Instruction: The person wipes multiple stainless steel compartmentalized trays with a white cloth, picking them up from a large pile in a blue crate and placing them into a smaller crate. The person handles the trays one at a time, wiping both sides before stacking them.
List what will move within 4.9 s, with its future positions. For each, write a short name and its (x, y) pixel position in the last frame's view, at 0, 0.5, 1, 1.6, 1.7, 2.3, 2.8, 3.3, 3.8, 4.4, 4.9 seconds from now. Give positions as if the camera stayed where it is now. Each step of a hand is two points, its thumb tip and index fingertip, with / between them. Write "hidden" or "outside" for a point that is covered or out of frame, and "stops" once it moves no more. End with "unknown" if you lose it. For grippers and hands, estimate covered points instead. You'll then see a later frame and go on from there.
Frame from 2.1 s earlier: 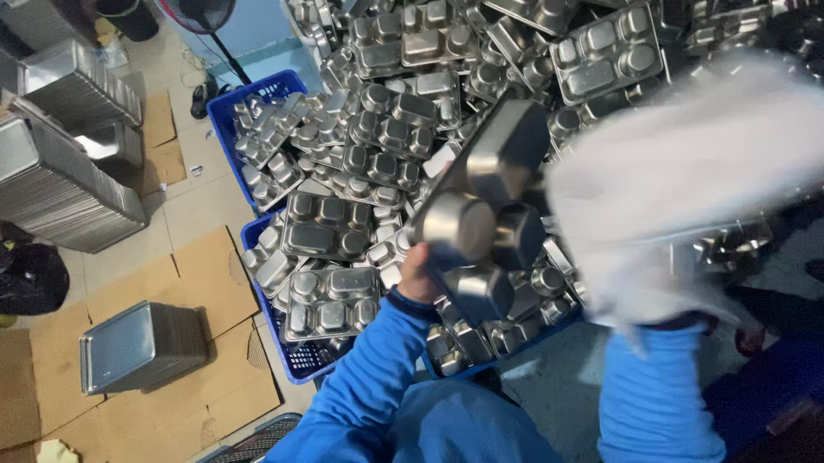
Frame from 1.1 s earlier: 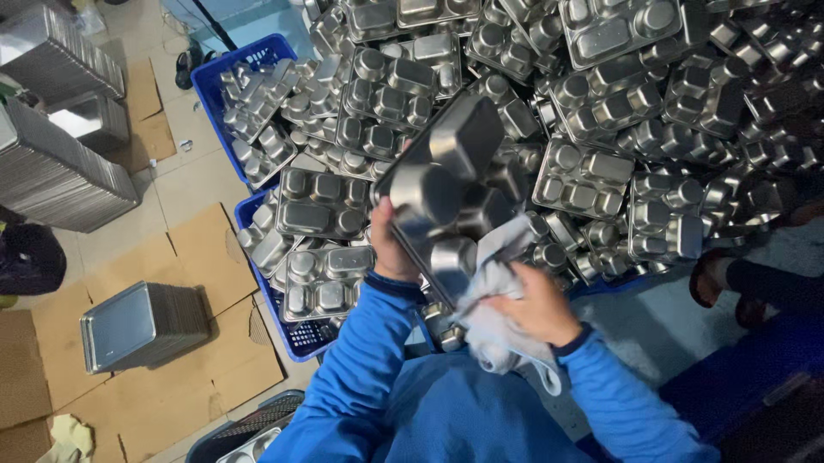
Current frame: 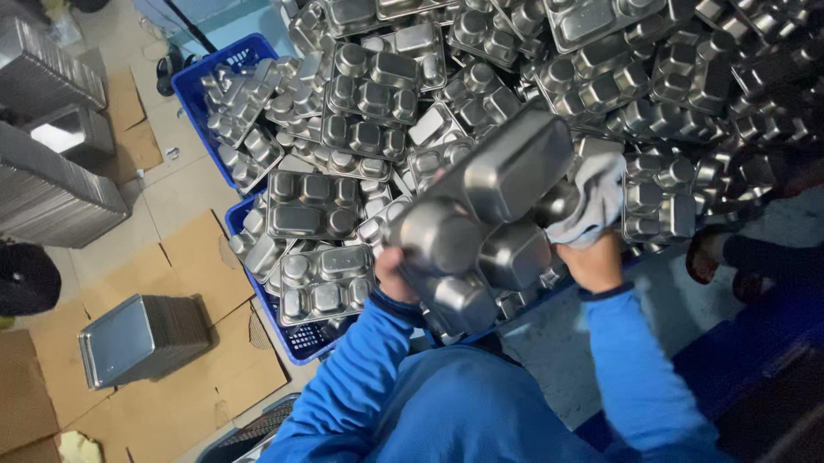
white cloth: (592, 199) (615, 213) (516, 204) (549, 239) (509, 251) (545, 243) (500, 243) (453, 252) (511, 227) (497, 203) (440, 321)
steel compartment tray: (487, 219) (500, 242) (475, 276) (436, 226) (452, 231) (489, 209) (481, 217) (480, 205) (430, 261) (433, 222) (461, 212)
left hand: (394, 246)/(437, 185) (409, 275)/(456, 228) (431, 345)/(467, 253) (458, 359)/(473, 268) (462, 360)/(506, 283) (429, 278)/(424, 224) (435, 241)/(436, 218) (399, 237)/(415, 212) (383, 256)/(404, 221) (364, 265)/(374, 217) (421, 265)/(415, 219)
right hand: (553, 240)/(569, 204) (630, 202)/(613, 175) (527, 177)/(522, 163) (547, 223)/(511, 205) (516, 238)/(497, 223) (525, 236)/(530, 229) (455, 322)/(444, 270) (484, 213)/(483, 193) (510, 232)/(502, 214) (478, 227)/(479, 205) (437, 294)/(428, 281)

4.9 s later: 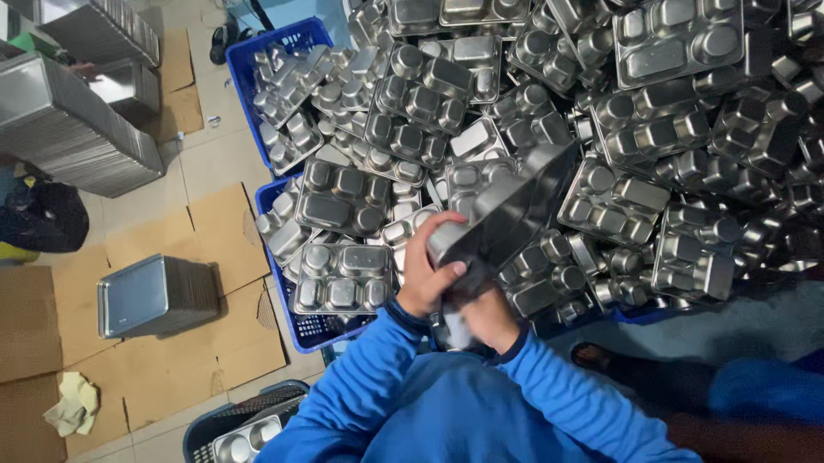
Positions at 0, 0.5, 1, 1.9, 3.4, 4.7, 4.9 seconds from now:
white cloth: (457, 322) (497, 275) (535, 230) (569, 255) (372, 379) (733, 350) (730, 349)
steel compartment tray: (505, 219) (462, 229) (479, 247) (479, 276) (298, 432) stops
left hand: (452, 264)/(452, 216) (397, 249)/(408, 213) (479, 280)/(476, 209) (436, 331)/(436, 306) (310, 404)/(315, 365) (661, 321)/(667, 326) (683, 327)/(691, 316)
right hand: (459, 294)/(452, 279) (514, 283)/(506, 267) (537, 251)/(525, 226) (556, 234)/(552, 227) (370, 364)/(360, 361) (822, 384)/(766, 317) outside/(766, 317)

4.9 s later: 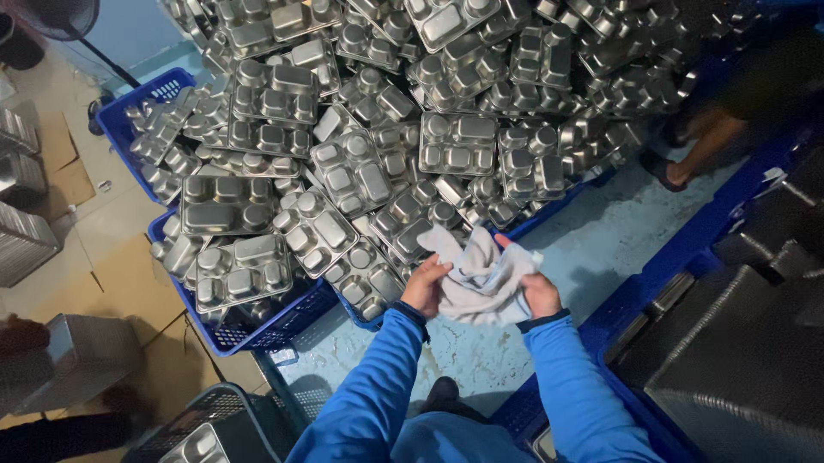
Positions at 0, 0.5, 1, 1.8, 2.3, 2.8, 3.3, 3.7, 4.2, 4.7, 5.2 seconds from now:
white cloth: (479, 275) (468, 256) (484, 279) (436, 277) (459, 270) (436, 304) (401, 306) (379, 284) (344, 228) (336, 196) (351, 188)
steel compartment tray: (350, 171) (350, 171) (350, 171) (350, 171) (350, 171) (350, 171) (350, 171) (350, 171) (350, 171) (360, 167) (376, 165)
left hand: (449, 267)/(458, 254) (464, 260)/(461, 240) (470, 294)/(463, 287) (448, 272)/(443, 259) (437, 287)/(437, 276) (402, 314)/(392, 303) (408, 301)/(409, 304) (375, 281)/(372, 268) (328, 210)/(318, 193) (316, 150)/(308, 149) (335, 148)/(335, 149)
right hand: (527, 276)/(498, 239) (481, 281)/(496, 235) (497, 266)/(498, 259) (447, 315)/(461, 268) (447, 291)/(454, 267) (472, 287)/(472, 281) (407, 312)/(411, 311) (382, 313)/(380, 292) (344, 229)/(344, 227) (343, 196)/(344, 198) (361, 193)/(369, 191)

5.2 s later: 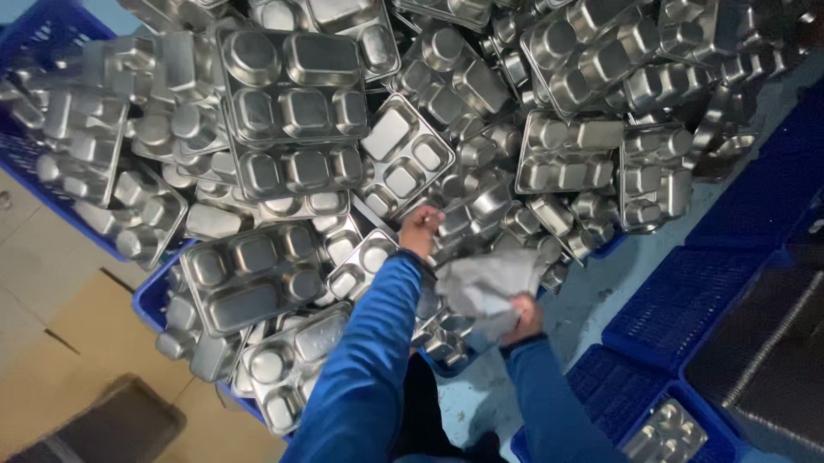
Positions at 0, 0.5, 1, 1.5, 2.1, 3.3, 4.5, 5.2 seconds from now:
white cloth: (489, 286) (540, 322) outside outside outside outside (655, 335) (545, 460)
steel compartment tray: (474, 216) (489, 293) (582, 368) (604, 431) (584, 428) outside outside (523, 367)
left hand: (439, 216)/(437, 215) (549, 386)/(506, 285) outside/(584, 391) outside/(630, 431) outside/(566, 433) outside outside (550, 424)/(519, 347)
right hand: (512, 297)/(515, 288) (535, 366)/(549, 299) outside outside outside outside/(760, 411) (696, 345)/(646, 304) (625, 378)/(576, 357)

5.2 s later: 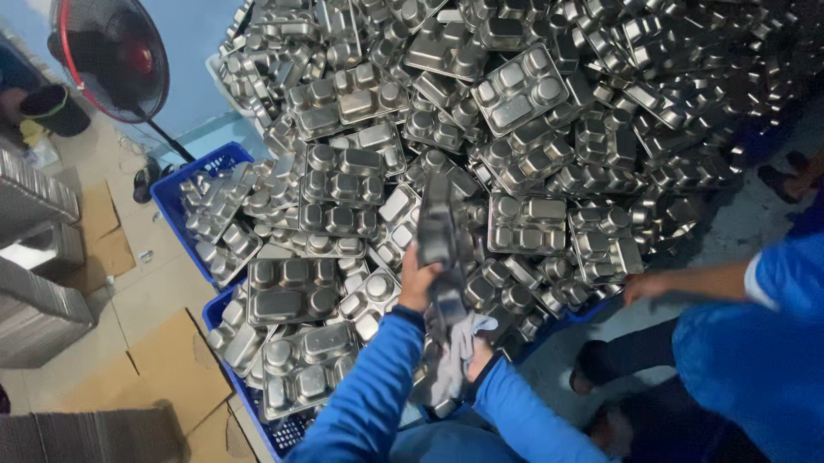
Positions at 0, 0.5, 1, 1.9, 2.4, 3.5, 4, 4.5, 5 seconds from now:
white cloth: (458, 354) (503, 301) (569, 229) (519, 254) (433, 331) outside (403, 393) (423, 305) (418, 233)
steel compartment tray: (440, 264) (469, 231) (470, 214) (448, 246) (423, 366) outside stops
left hand: (438, 269)/(428, 228) (454, 308)/(455, 258) (402, 258)/(415, 242) (391, 283)/(403, 271) (368, 344)/(355, 323) outside (405, 394)/(408, 391) (447, 324)/(439, 314) (388, 263)/(375, 257)
right hand: (516, 280)/(488, 275) (508, 262)/(506, 260) (535, 241)/(574, 224) (554, 254)/(549, 236) (427, 347)/(411, 321) outside (413, 415)/(408, 372) (458, 285)/(443, 298) (437, 231)/(428, 227)

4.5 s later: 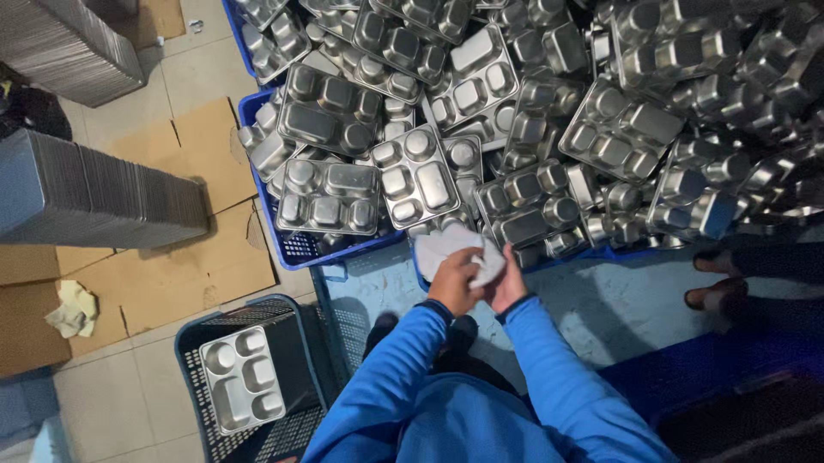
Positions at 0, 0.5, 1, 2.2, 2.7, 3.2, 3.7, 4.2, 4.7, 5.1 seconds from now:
white cloth: (457, 252) (480, 163) (452, 125) (524, 124) (585, 155) (572, 200) (486, 256) (531, 219) (616, 173) (538, 194)
steel compartment tray: (431, 13) (431, 13) outside (521, 150) (538, 166) (462, 166) (492, 88) (519, 114) (511, 126) (493, 124)
left hand: (479, 289)/(474, 274) (432, 185)/(418, 170) (404, 21)/(394, 25) (497, 165)/(512, 106) (520, 188)/(539, 163) (391, 209)/(443, 151) (468, 202)/(485, 113) (456, 196)/(426, 115) (416, 150)/(435, 138) (399, 144)/(417, 118)
right hand: (503, 244)/(478, 248) (504, 171)/(494, 159) (480, 135)/(471, 123) (526, 160)/(531, 123) (567, 217)/(584, 169) (602, 140)/(573, 137) (534, 203)/(524, 185) (557, 183)/(562, 169) (587, 166)/(610, 158) (574, 174)/(566, 169)

